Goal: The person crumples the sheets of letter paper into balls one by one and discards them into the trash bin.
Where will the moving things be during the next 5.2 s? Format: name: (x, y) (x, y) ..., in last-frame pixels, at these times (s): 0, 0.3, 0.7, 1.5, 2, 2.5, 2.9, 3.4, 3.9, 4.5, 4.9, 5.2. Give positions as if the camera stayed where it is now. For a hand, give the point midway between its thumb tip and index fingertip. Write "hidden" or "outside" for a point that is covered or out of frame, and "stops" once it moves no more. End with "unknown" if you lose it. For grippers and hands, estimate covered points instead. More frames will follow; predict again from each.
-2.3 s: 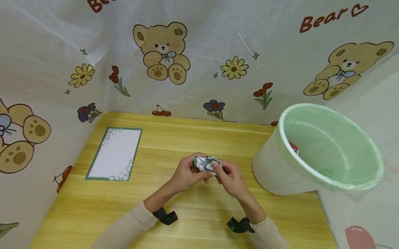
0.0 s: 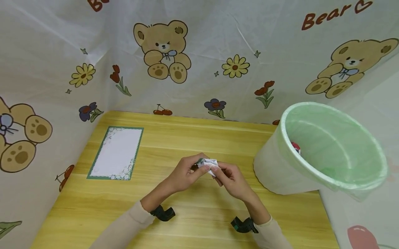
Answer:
green-bordered letter paper: (208, 165) (210, 166) (211, 164) (214, 168) (217, 170) (213, 170) (214, 164) (211, 166) (212, 168) (214, 177) (211, 170) (213, 169)
left hand: (213, 166) (212, 166) (205, 159) (215, 173) (215, 172) (215, 172) (211, 167) (211, 169) (208, 172) (212, 181) (212, 175) (212, 174)
right hand: (213, 171) (213, 171) (217, 170) (221, 175) (222, 173) (219, 176) (216, 176) (221, 171) (222, 173) (223, 178) (220, 175) (220, 174)

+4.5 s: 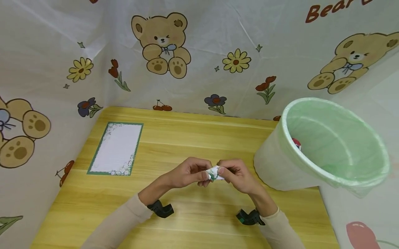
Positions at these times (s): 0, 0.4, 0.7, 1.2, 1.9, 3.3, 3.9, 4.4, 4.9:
green-bordered letter paper: (214, 174) (211, 166) (213, 166) (217, 165) (217, 166) (244, 152) (308, 131) (320, 122) hidden
left hand: (212, 178) (212, 172) (212, 171) (214, 170) (214, 171) (239, 157) (301, 136) (313, 127) (299, 125)
right hand: (222, 175) (220, 172) (220, 170) (241, 168) (372, 155) (393, 156) stops

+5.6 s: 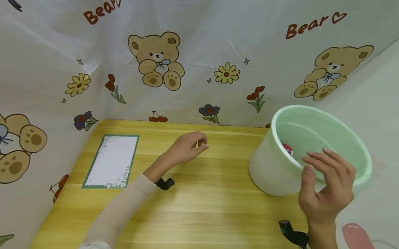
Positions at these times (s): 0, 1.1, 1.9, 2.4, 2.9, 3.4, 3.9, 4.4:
green-bordered letter paper: (112, 161) (116, 161) (165, 167) (199, 179) (201, 179) (201, 179) (201, 179) (205, 174)
left hand: (209, 146) (111, 160) (160, 166) (191, 179) (194, 178) (194, 180) (192, 179) (194, 167)
right hand: (314, 161) (209, 170) (204, 176) (209, 180) (216, 178) (216, 179) (218, 181) (227, 172)

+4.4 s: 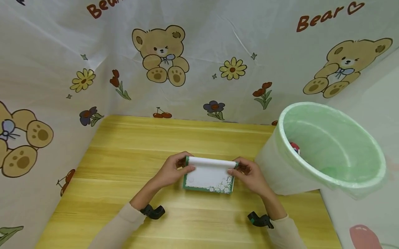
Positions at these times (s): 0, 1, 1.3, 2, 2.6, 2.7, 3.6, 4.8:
left hand: (198, 165) (198, 164) (200, 165) (209, 173) (211, 173) (211, 173) (213, 175) (210, 166)
right hand: (232, 170) (233, 169) (234, 169) (214, 174) (214, 180) (215, 181) (216, 181) (214, 175)

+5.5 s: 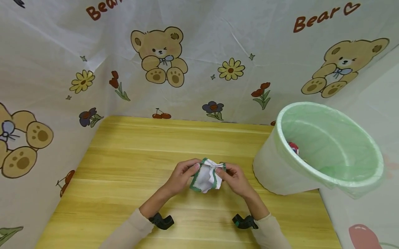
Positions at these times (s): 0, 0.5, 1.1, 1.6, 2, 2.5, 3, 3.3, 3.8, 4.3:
green-bordered letter paper: (207, 175) (211, 179) (205, 173) (203, 167) (205, 165) (207, 167) (209, 169) (214, 170) (212, 174) (207, 170)
left hand: (206, 167) (211, 179) (209, 171) (207, 166) (208, 167) (209, 168) (208, 173) (207, 175) (213, 182) (210, 174)
right hand: (218, 174) (217, 174) (209, 175) (206, 174) (209, 171) (214, 171) (216, 172) (220, 173) (216, 177) (214, 174)

